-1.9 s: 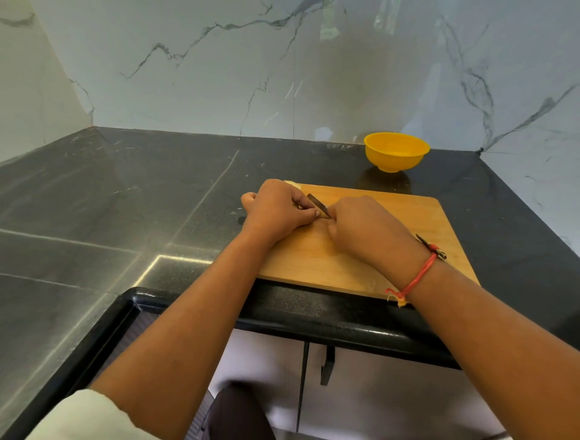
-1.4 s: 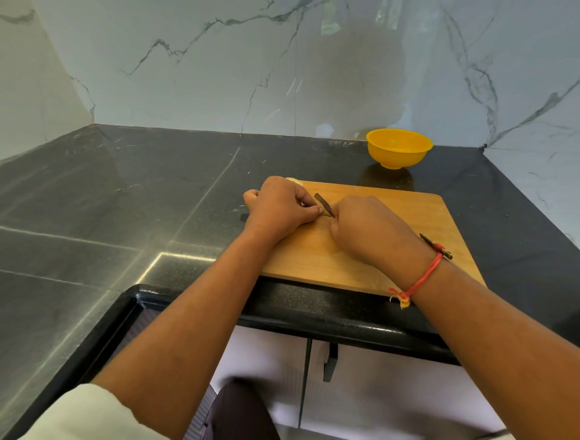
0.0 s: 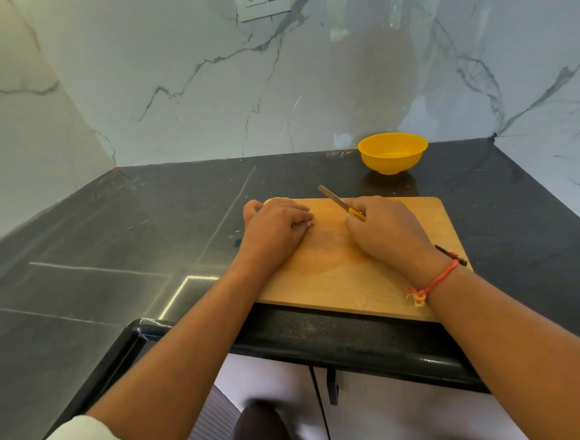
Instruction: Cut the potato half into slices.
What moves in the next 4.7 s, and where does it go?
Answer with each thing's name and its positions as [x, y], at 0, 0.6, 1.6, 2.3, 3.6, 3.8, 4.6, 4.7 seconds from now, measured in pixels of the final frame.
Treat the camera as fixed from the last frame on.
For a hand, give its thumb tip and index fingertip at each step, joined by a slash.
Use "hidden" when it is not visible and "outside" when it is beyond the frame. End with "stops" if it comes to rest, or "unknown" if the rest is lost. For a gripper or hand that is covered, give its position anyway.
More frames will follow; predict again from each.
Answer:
small knife with yellow handle: [344, 205] [339, 209] [358, 198] [355, 203] [361, 219] [359, 220] [352, 216] [352, 217]
thin potato end slice with skin: [276, 200] [276, 200] [322, 195] [343, 232] [343, 223] stops
left hand: [310, 217]/[313, 212] [287, 228]/[269, 213] [322, 200]/[330, 195] [346, 234]/[339, 215] [342, 223]/[336, 218] [343, 222]/[338, 211] stops
right hand: [349, 208]/[339, 195] [346, 212]/[337, 205] [365, 204]/[357, 208] [361, 209]/[355, 198] [368, 221]/[363, 227] [365, 221]/[359, 223] [356, 218]/[359, 221] [356, 221]/[360, 224]

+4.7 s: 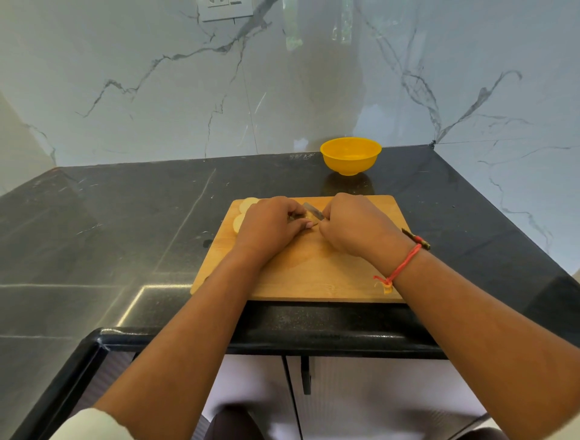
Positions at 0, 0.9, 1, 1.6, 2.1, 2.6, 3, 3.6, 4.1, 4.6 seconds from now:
small knife with yellow handle: [319, 214] [325, 215] [319, 215] [310, 215] [331, 232] [322, 217] [313, 212] [305, 212] [327, 237] [311, 219]
right hand: [323, 217]/[326, 220] [332, 219]/[328, 224] [327, 219]/[323, 225] [310, 219]/[317, 219] [340, 236]/[335, 237] [328, 221]/[327, 226] [318, 215]/[319, 220] [308, 218]/[316, 218] [341, 245]/[329, 240] [315, 221]/[315, 223]

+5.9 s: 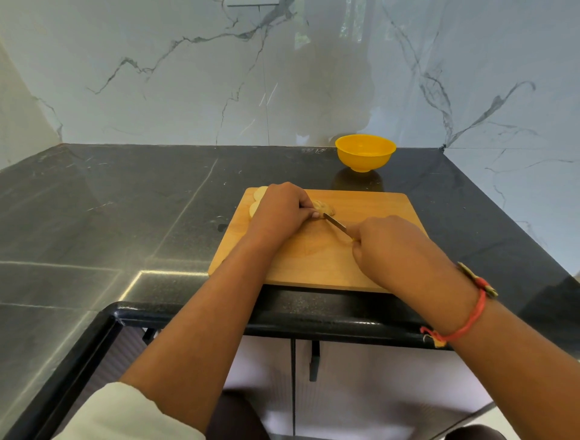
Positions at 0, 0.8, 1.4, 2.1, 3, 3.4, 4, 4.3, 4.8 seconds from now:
small knife with yellow handle: [342, 228] [324, 212] [317, 208] [345, 224] [351, 193] [344, 195] [334, 199] [337, 198] [343, 192]
thin potato end slice with skin: [324, 210] [318, 213] [321, 211] [324, 209] [326, 204] [315, 200] stops
round pale potato slice: [260, 193] [260, 193] [260, 193] [260, 193] hidden hidden [267, 195] [266, 194] [298, 186]
left hand: [320, 209]/[314, 209] [314, 209]/[314, 210] [313, 208]/[314, 211] [313, 209]/[314, 209] [323, 210]/[331, 203] [307, 196]/[314, 190] [270, 190]/[262, 183] [276, 193]/[264, 190] [300, 181]/[305, 173]
right hand: [358, 239]/[346, 234] [333, 224]/[329, 219] [328, 217]/[327, 217] [366, 234]/[348, 230] [353, 196]/[348, 192] [349, 199]/[341, 200] [343, 206]/[334, 213] [345, 207]/[338, 217] [349, 197]/[339, 197]

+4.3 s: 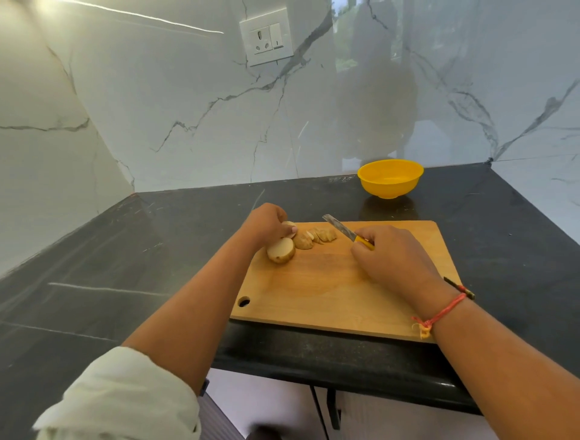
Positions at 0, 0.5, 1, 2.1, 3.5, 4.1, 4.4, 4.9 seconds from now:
small knife with yellow handle: [349, 233] [356, 227] [378, 252] [363, 252] [359, 252] [361, 262] [380, 281] [356, 253]
round pale potato slice: [289, 229] [312, 223] [346, 262] [347, 253] stops
left hand: [295, 228]/[285, 226] [310, 219]/[315, 211] [345, 268]/[339, 243] [353, 259]/[345, 242] [352, 260]/[342, 243] [351, 259]/[340, 259] [351, 260]/[344, 252] [351, 259]/[341, 250]
right hand: [357, 242]/[351, 252] [361, 232]/[353, 231] [386, 259]/[380, 260] [370, 256]/[370, 261] [366, 257]/[363, 252] [370, 273]/[367, 266] [390, 291]/[377, 281] [358, 257]/[358, 251]

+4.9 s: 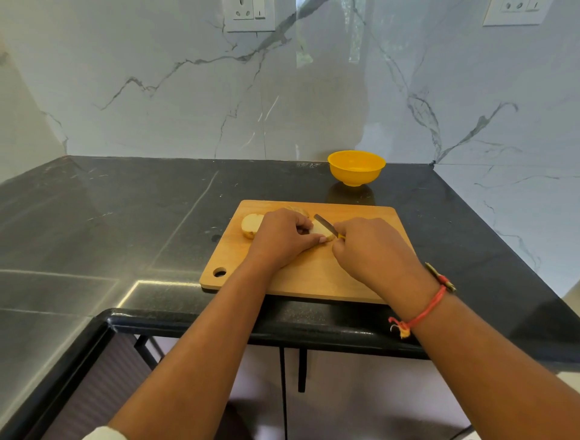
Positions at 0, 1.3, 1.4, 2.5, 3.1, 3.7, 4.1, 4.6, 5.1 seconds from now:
small knife with yellow handle: [332, 229] [338, 234] [333, 231] [345, 249] [325, 232] [337, 247] [361, 223] [355, 208] [342, 215]
round pale potato slice: [322, 230] [321, 231] [321, 231] [320, 230] [320, 230] [320, 230] [322, 231] [321, 230] [311, 220]
left hand: [326, 235]/[315, 227] [322, 233]/[313, 227] [321, 233]/[314, 229] [321, 233]/[315, 230] [315, 231]/[312, 227] [316, 232]/[313, 230] [313, 230]/[313, 223] [330, 240]/[340, 231] [312, 228]/[320, 224]
right hand: [335, 232]/[333, 228] [345, 237]/[336, 229] [336, 234]/[331, 230] [353, 258]/[345, 252] [330, 239]/[325, 234] [344, 254]/[336, 248] [374, 230]/[356, 222] [361, 218]/[351, 209] [352, 218]/[347, 203]

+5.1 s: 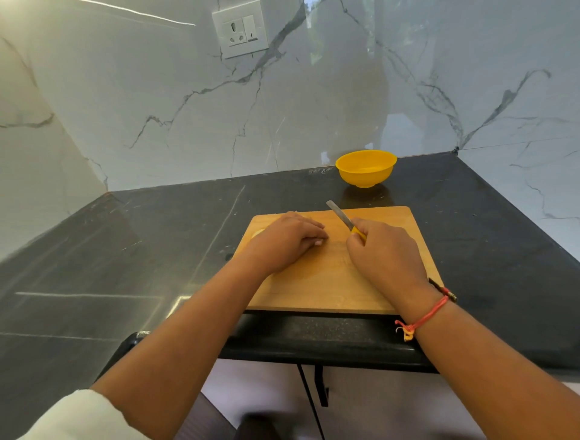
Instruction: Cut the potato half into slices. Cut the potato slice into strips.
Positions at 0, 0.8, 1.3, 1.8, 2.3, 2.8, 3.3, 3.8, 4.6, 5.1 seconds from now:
round pale potato slice: [318, 230] [306, 218] [307, 223] [299, 231] [299, 231] [299, 231] [299, 231] [299, 231] hidden hidden
thick round potato piece: [256, 234] [256, 234] [256, 234] [256, 234] [261, 236] [294, 205] [336, 235] stops
left hand: [319, 238]/[328, 233] [323, 224]/[311, 207] [316, 220]/[301, 218] [273, 209]/[272, 213] [274, 236]/[262, 221] [294, 198]/[297, 200] [340, 233]/[322, 209] [297, 212]/[305, 203] [346, 242]/[336, 227] [349, 238]/[330, 237]
right hand: [356, 225]/[351, 210] [351, 226]/[345, 212] [347, 225]/[343, 209] [348, 226]/[343, 213] [348, 228]/[343, 215] [356, 222]/[353, 208] [362, 222]/[357, 210] [362, 223]/[356, 213] [360, 233]/[351, 220] [352, 233]/[348, 223]

